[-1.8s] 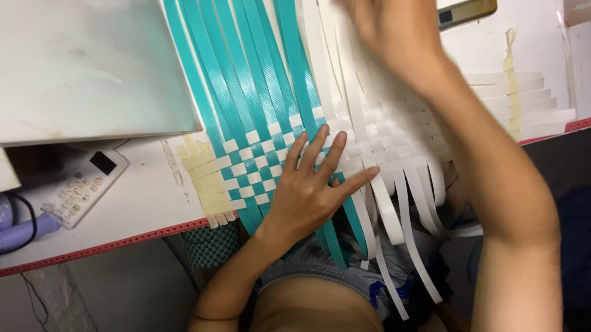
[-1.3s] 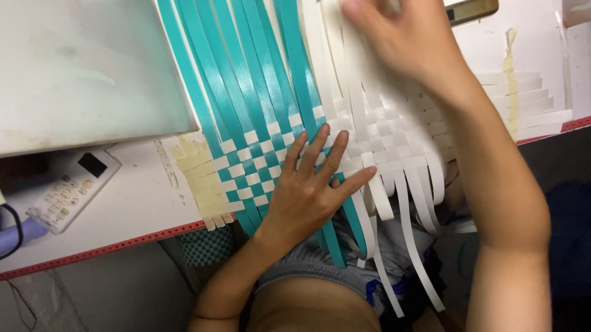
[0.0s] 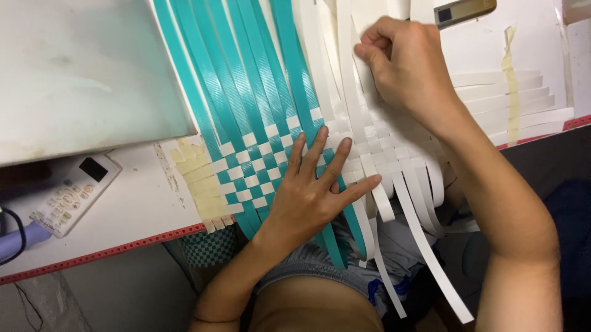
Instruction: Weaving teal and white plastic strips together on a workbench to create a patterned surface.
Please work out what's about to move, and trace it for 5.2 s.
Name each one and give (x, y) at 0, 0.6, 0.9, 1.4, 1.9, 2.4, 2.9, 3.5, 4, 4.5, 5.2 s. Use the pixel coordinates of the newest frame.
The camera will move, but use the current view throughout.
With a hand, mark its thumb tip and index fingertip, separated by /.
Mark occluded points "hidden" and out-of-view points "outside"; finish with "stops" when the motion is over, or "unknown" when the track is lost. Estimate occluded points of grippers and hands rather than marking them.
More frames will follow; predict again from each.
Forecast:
white plastic strip: (356, 106) (351, 94) (351, 90) (347, 75) (345, 81) (341, 76) (343, 72) (342, 69) (339, 69) (346, 77) (348, 82)
left hand: (324, 166)/(380, 176) (325, 167)/(382, 174) (322, 167)/(381, 173) (325, 167)/(382, 177) (329, 166)/(375, 164) (343, 171)/(373, 157) (355, 182)/(381, 167) (352, 210)/(379, 166) (358, 208)/(378, 168) (360, 199)/(377, 166) (371, 206)/(377, 170)
right hand: (358, 46)/(364, 54) (348, 85)/(357, 78) (341, 91)/(356, 81) (347, 32)/(347, 40) (339, 11)/(353, 14) (334, 80)/(348, 56) (332, 67)/(357, 79) (335, 64)/(353, 68) (331, 53)/(349, 67) (332, 46)/(349, 60) (322, 49)/(348, 55)

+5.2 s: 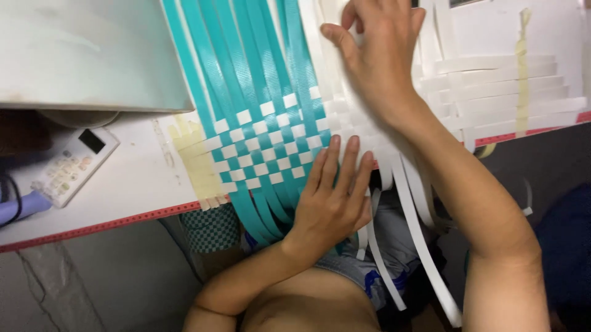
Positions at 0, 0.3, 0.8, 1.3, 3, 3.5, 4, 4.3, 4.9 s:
white plastic strip: hidden hidden hidden (462, 214) (569, 201) (529, 167) (494, 136) (498, 154) (481, 222)
left hand: (366, 191)/(373, 153) (361, 191)/(373, 155) (366, 190)/(377, 156) (411, 161)/(438, 143) (401, 159)/(408, 154) (400, 155)/(415, 147) (399, 168)/(417, 149) (397, 172)/(419, 151) (393, 165)/(422, 149)
right hand: (320, 25)/(348, 32) (320, 25)/(354, 28) (482, 23)/(486, 35) (470, 152)/(464, 146) (454, 146)/(447, 152) unknown

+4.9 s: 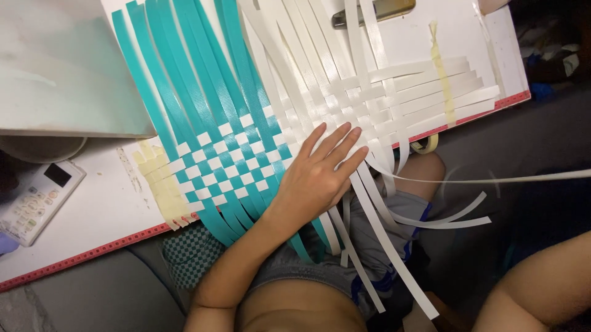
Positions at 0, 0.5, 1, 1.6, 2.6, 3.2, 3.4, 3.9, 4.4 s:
white plastic strip: (424, 206) (425, 250) (378, 207) (389, 217) (434, 255) (435, 253) (437, 258) (437, 254) (420, 259)
left hand: (347, 167)/(368, 149) (355, 179)/(368, 153) (360, 187)/(384, 155) (358, 179)/(366, 163) (346, 163)/(357, 146) (346, 160)/(354, 147) (348, 161)/(353, 148) (343, 158)/(354, 138) (339, 156)/(347, 137)

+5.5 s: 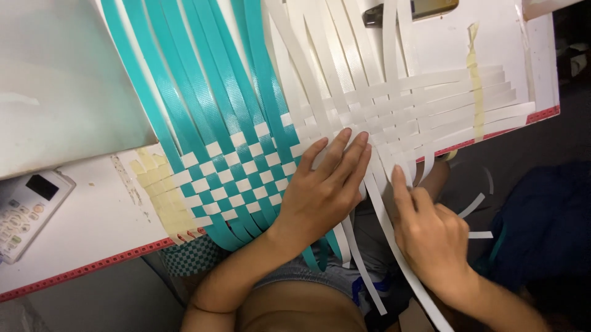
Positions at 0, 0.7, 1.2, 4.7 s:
white plastic strip: (399, 198) (399, 188) (388, 169) (366, 100)
left hand: (358, 169)/(370, 146) (359, 173)/(372, 147) (359, 172)/(372, 147) outside
right hand: (412, 206)/(397, 168) (384, 188)/(396, 145) (415, 184)/(391, 152) (377, 168)/(376, 123)

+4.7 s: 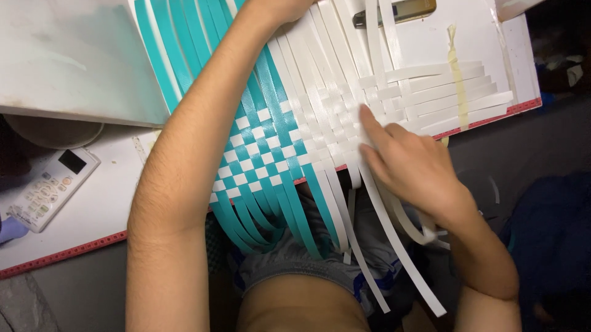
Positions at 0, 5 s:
white plastic strip: (356, 92) (358, 116)
left hand: (318, 8)/(308, 1) (325, 44)/(369, 30)
right hand: (365, 149)/(363, 110) (373, 129)/(369, 125)

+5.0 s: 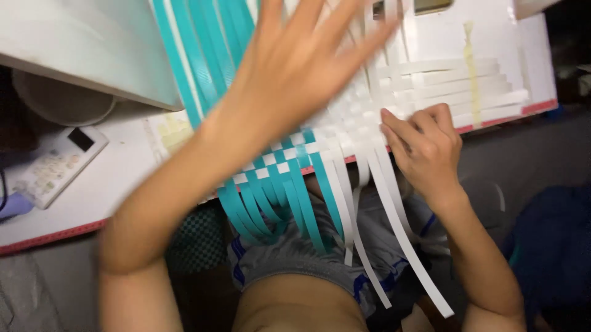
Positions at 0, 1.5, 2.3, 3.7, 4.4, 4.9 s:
teal plastic strip: hidden (235, 145) (220, 112) (216, 116) (242, 144) (286, 250)
left hand: (345, 25)/(394, 6) (233, 161)/(229, 168) (228, 157)/(219, 163) (267, 196)/(234, 168) (250, 198)/(235, 174) (233, 186)/(239, 188)
right hand: (385, 120)/(382, 115) (266, 199)/(254, 186) (221, 146)/(201, 119) (228, 85)/(192, 50) (308, 130)/(294, 87) (296, 178)/(264, 150)

